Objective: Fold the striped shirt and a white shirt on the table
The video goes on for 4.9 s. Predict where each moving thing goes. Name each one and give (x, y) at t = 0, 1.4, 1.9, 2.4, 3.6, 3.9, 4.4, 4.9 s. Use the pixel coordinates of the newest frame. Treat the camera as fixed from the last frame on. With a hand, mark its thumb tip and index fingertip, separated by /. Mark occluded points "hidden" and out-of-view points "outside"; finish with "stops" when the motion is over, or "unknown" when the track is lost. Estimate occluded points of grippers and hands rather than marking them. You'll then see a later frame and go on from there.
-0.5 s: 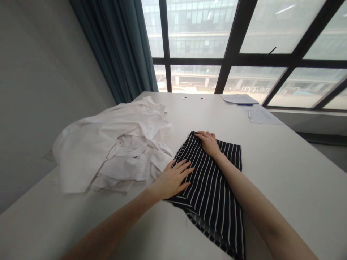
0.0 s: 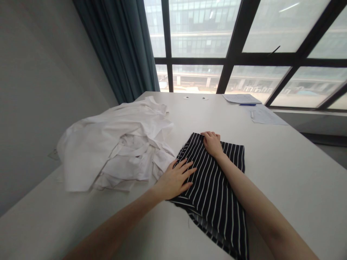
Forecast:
black and white striped garment: (211, 184) (211, 185) (211, 184) (219, 192) (214, 179) (209, 174) (210, 176) (209, 177)
left hand: (191, 183)/(198, 169) (191, 183)/(197, 170) (183, 171)/(190, 161) (187, 172)/(183, 176) (237, 228)/(232, 204) (218, 195)/(214, 191) (217, 214)/(224, 198) (179, 161)/(176, 156)
right hand: (204, 138)/(200, 134) (202, 140)/(199, 139) (204, 152)/(199, 142) (207, 156)/(200, 148) (219, 153)/(216, 145) (221, 154)/(219, 148) (221, 163)/(215, 157) (246, 153)/(243, 150)

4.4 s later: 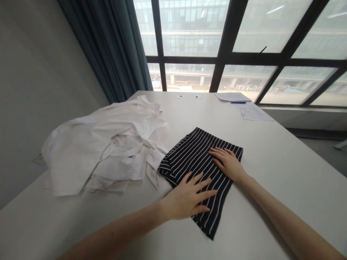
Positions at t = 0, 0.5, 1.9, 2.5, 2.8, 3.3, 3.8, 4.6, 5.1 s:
black and white striped garment: (203, 172) (202, 173) (201, 173) (204, 183) (208, 188) (208, 188) (207, 187) (205, 187) (208, 189)
left hand: (210, 207)/(216, 191) (172, 159)/(169, 154) (204, 195)/(212, 189) (214, 226)/(223, 208) (201, 193)/(210, 188) (194, 185)/(200, 172) (178, 163)/(182, 159) (171, 159)/(178, 155) (174, 168)/(182, 164)
right hand: (214, 159)/(208, 154) (236, 148)/(234, 146) (225, 154)/(218, 151) (215, 163)/(209, 157) (215, 165)/(208, 155) (219, 157)/(215, 148) (234, 150)/(232, 145) (233, 151)/(232, 144) (223, 156)/(218, 152)

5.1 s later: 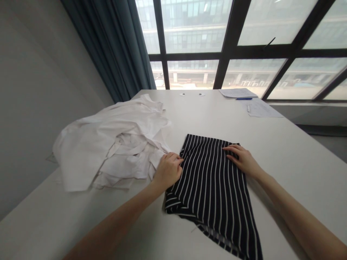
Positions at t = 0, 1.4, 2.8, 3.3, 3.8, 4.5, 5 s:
black and white striped garment: (213, 188) (228, 200) (225, 201) (224, 200) (224, 201) (224, 201) (226, 199)
left hand: (179, 166)/(186, 163) (188, 164)/(192, 160) (181, 163)/(185, 150) (179, 163)/(192, 156) (200, 192)/(205, 170) (195, 177)/(192, 157) (197, 180)/(191, 156)
right hand: (228, 155)/(222, 150) (237, 150)/(230, 146) (234, 150)/(234, 140) (225, 157)/(219, 151) (223, 159)/(219, 147) (226, 156)/(221, 147) (220, 165)/(212, 153)

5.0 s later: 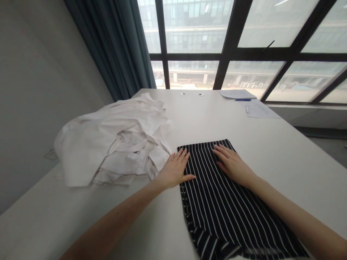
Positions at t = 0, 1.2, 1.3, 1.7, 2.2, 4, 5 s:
black and white striped garment: (223, 195) (223, 196) (223, 196) (222, 196) (221, 195) hidden (313, 165)
left hand: (196, 177)/(190, 154) (213, 205)/(217, 186) (216, 232)/(225, 204) outside/(231, 231) (182, 171)/(182, 157) (182, 171)/(183, 161) (170, 159)/(172, 150)
right hand: (218, 162)/(211, 152) (229, 165)/(220, 160) (225, 161)/(219, 152) (217, 159)/(215, 147) (214, 172)/(211, 160) unknown

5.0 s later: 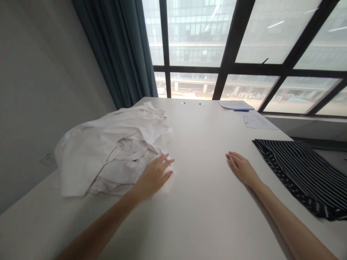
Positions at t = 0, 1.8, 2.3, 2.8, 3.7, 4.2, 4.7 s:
white button-up shirt: (116, 149) (144, 157) (158, 157) (163, 163) (178, 168) (178, 172) (180, 170)
left hand: (169, 168)/(172, 159) (151, 158)/(157, 156) (131, 147)/(131, 140) unknown

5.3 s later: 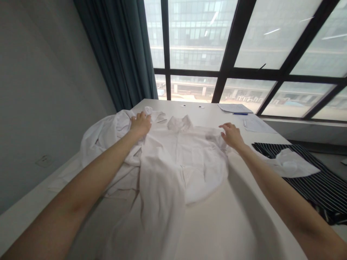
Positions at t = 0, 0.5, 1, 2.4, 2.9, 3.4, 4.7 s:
white button-up shirt: (178, 166) (180, 164) (180, 165) hidden (178, 168) (178, 189) (182, 191)
left hand: (150, 124)/(149, 120) (165, 156)/(167, 147) (152, 188)/(158, 182) unknown
right hand: (222, 133)/(219, 127) (211, 152)/(208, 146) (236, 174)/(236, 175) (186, 208)/(182, 197) (255, 183)/(245, 186) (258, 206)/(250, 194) (246, 181)/(241, 170)

